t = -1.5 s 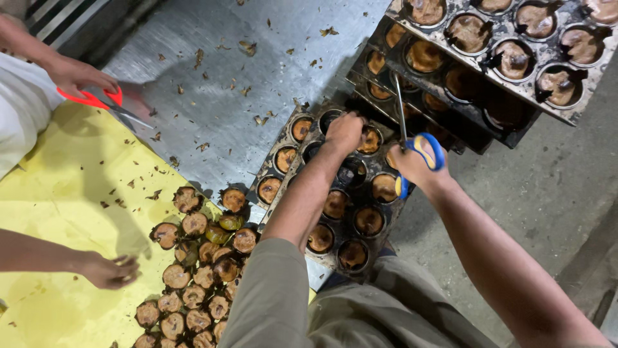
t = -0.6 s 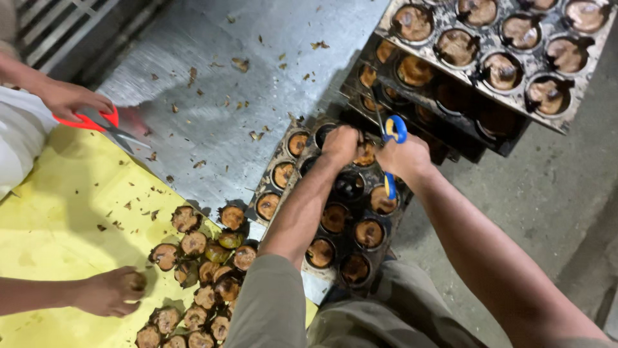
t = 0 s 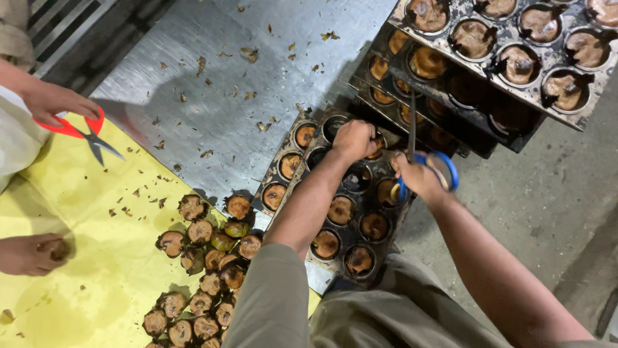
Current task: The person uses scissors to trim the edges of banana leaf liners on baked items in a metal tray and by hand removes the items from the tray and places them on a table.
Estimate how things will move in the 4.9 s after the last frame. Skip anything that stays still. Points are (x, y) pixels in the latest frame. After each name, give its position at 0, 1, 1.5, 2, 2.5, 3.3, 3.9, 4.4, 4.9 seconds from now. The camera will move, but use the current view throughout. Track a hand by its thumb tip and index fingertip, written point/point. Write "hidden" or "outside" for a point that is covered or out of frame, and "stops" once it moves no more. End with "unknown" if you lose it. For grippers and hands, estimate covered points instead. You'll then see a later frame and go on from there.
blue and yellow handled scissors: (415, 159) (403, 171) (425, 181) (411, 161) (411, 182) (401, 206) (429, 201) (450, 177) (404, 145)
dark twelve-cup metal baking tray: (349, 194) (349, 194) (349, 194) (349, 194) (343, 208) (349, 194) stops
left hand: (372, 144)/(372, 136) (364, 138)/(366, 133) (368, 146)/(367, 143) (362, 135)/(361, 128) (358, 138)/(357, 131) (303, 133)/(303, 129) (376, 136)/(370, 128) (365, 144)/(361, 134) (368, 154)/(360, 136)
right hand: (396, 158)/(397, 170) (390, 163)/(395, 166) (407, 164)/(404, 168) (395, 169)/(401, 162) (396, 186)/(406, 182) (391, 195)/(373, 180) (416, 192)/(402, 181) (428, 169)/(424, 162) (389, 143)/(392, 144)

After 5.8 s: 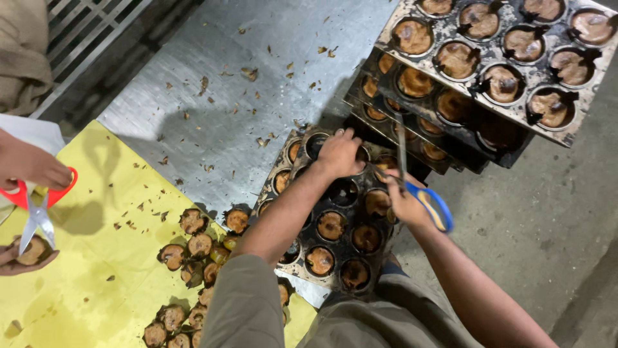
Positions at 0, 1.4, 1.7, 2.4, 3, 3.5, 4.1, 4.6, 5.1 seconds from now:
blue and yellow handled scissors: (410, 189) (459, 195) (475, 186) (465, 175) (445, 170) (472, 182) (496, 186) (445, 180) (453, 185)
round baked cake in banana leaf: (361, 156) (319, 167) (234, 182) hidden hidden hidden hidden hidden hidden
round baked cake in banana leaf: (385, 170) (385, 170) (385, 170) (385, 170) (399, 169) (402, 169) (285, 216) hidden hidden
left hand: (361, 163)/(358, 145) (346, 164)/(335, 150) (259, 169)/(257, 160) (382, 174)/(378, 155) (384, 163)/(382, 157) (392, 174)/(396, 148) (278, 214)/(272, 210) (358, 227)/(353, 221) (383, 203)/(372, 201)
right hand: (391, 177)/(388, 173) (440, 193)/(431, 182) (464, 185)/(457, 180) (443, 172)/(438, 163) (435, 172)/(430, 167) (447, 177)/(438, 170) (473, 184)/(465, 181) (421, 185)/(416, 178) (434, 192)/(426, 184)

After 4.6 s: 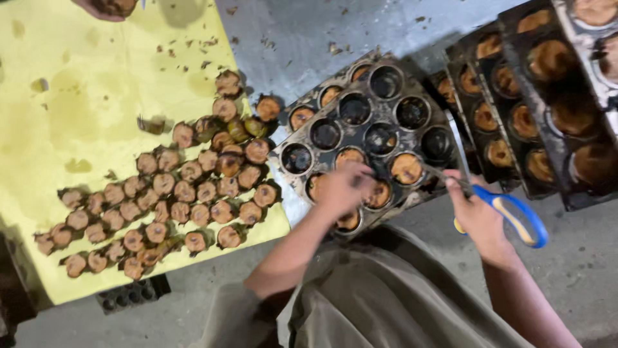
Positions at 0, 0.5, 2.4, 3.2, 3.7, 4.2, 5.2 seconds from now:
blue and yellow handled scissors: (476, 190) (483, 196) (461, 186) (456, 175) (424, 172) (417, 156) (434, 127)
round baked cake in banana leaf: (350, 159) (350, 159) (350, 159) (350, 159) (350, 159) (350, 159) (341, 182)
left hand: (367, 180)/(367, 173) (402, 178)/(394, 169) (297, 167)/(307, 161) (374, 187)/(372, 181) (353, 160)/(353, 159) (348, 158)/(352, 157) (356, 190)/(346, 163)
right hand: (451, 180)/(451, 172) (460, 191)/(458, 180) (434, 180)/(427, 173) (426, 173)/(423, 165) (400, 169)/(396, 160) (395, 159)/(391, 151) (409, 142)/(402, 139)

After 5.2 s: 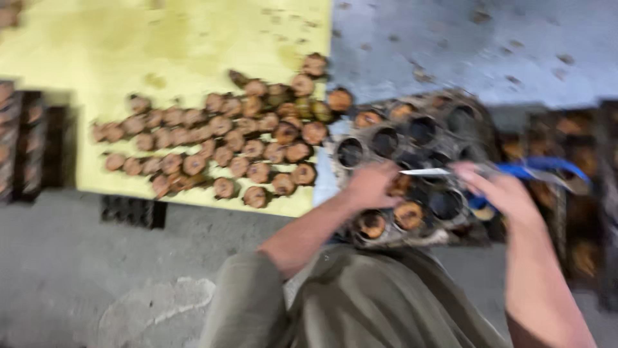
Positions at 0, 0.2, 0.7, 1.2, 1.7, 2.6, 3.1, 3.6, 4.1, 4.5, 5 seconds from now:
blue and yellow handled scissors: (497, 172) (538, 225) (480, 206) (402, 195) (447, 184) (428, 193) (422, 212) (454, 196) (498, 219) (454, 231) (411, 216)
round baked cake in banana leaf: (398, 184) (410, 194) (239, 119) stops
round baked cake in banana leaf: (370, 192) (370, 192) (370, 192) (370, 192) (370, 192) (377, 200) (377, 200) (369, 196) (315, 146) (273, 123) (273, 123)
left hand: (398, 199)/(399, 171) (409, 205)/(412, 185) (314, 164)/(312, 159) (354, 192)/(352, 177) (369, 203)/(366, 182) (368, 217)/(367, 211) (369, 218)/(373, 210) (364, 204)/(359, 198) (306, 149)/(311, 148) (371, 236)/(368, 226) (367, 228)/(357, 222)
right hand: (466, 177)/(459, 172) (518, 219)/(510, 213) (451, 204)/(447, 198) (387, 193)/(387, 185) (420, 194)/(415, 189) (410, 201)/(415, 200) (418, 219)/(396, 210) (431, 211)/(419, 203) (467, 218)/(462, 207) (430, 229)/(429, 222) (396, 217)/(398, 212)

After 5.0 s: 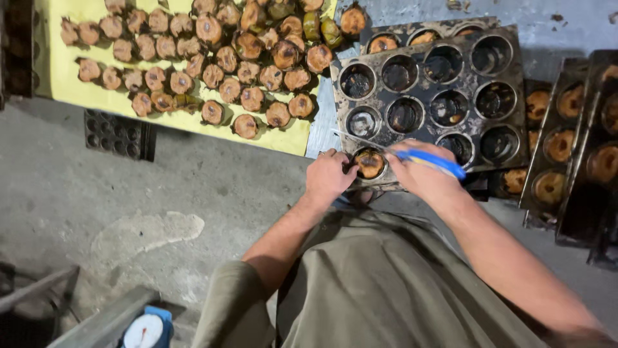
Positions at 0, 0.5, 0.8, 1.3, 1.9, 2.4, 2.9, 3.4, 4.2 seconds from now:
blue and yellow handled scissors: (406, 155) (417, 120) (414, 108) (460, 119) (503, 141) (531, 171) (513, 170) (537, 184) (539, 134)
round baked cake in banana leaf: (369, 163) (369, 163) (362, 162) (376, 179) hidden hidden hidden hidden hidden
round baked cake in banana leaf: (407, 159) (407, 159) (407, 159) (407, 159) (407, 159) (442, 156) (445, 158) (289, 37) hidden
left hand: (357, 170)/(346, 165) (352, 164)/(345, 165) (352, 163)/(345, 163) (377, 184)/(370, 167) (368, 137)/(366, 126) (431, 150)/(440, 146) (426, 145)/(431, 140) (296, 46)/(292, 35) (347, 134)/(344, 130)
right hand: (390, 156)/(391, 151) (393, 134)/(394, 134) (394, 125)/(389, 123) (438, 135)/(429, 130) (473, 145)/(474, 138) (502, 163)/(504, 156) (487, 163)/(487, 157) (512, 175)/(506, 169) (519, 126)/(502, 130)

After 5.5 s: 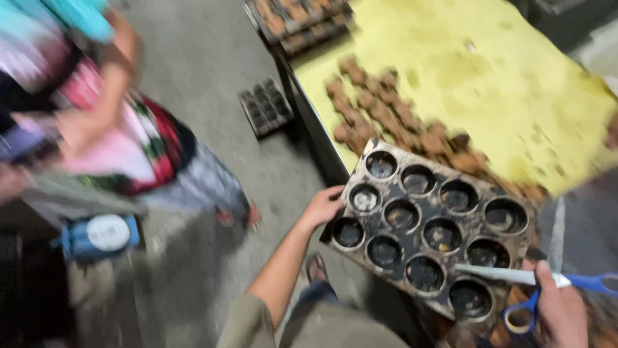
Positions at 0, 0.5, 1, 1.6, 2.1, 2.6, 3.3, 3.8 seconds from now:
blue and yellow handled scissors: (560, 280) (362, 189) (280, 196) (284, 242) (289, 213) (314, 247) (376, 335) outside
dark twelve-cup metal baking tray: (422, 225) (294, 188) (225, 206) (236, 218) (237, 169) (237, 169) hidden hidden
left hand: (345, 202)/(347, 190) (249, 177)/(245, 176) (180, 210)/(166, 210) (206, 200)/(199, 188) (204, 177)/(192, 166) (236, 171)/(234, 168) (460, 246)/(466, 250) (577, 301)/(585, 299)
right hand: (543, 271)/(525, 271) (345, 189)/(354, 202) (271, 200)/(279, 208) (275, 233)/(273, 242) (276, 207)/(279, 225) (294, 205)/(290, 218) (387, 324)/(391, 325) outside

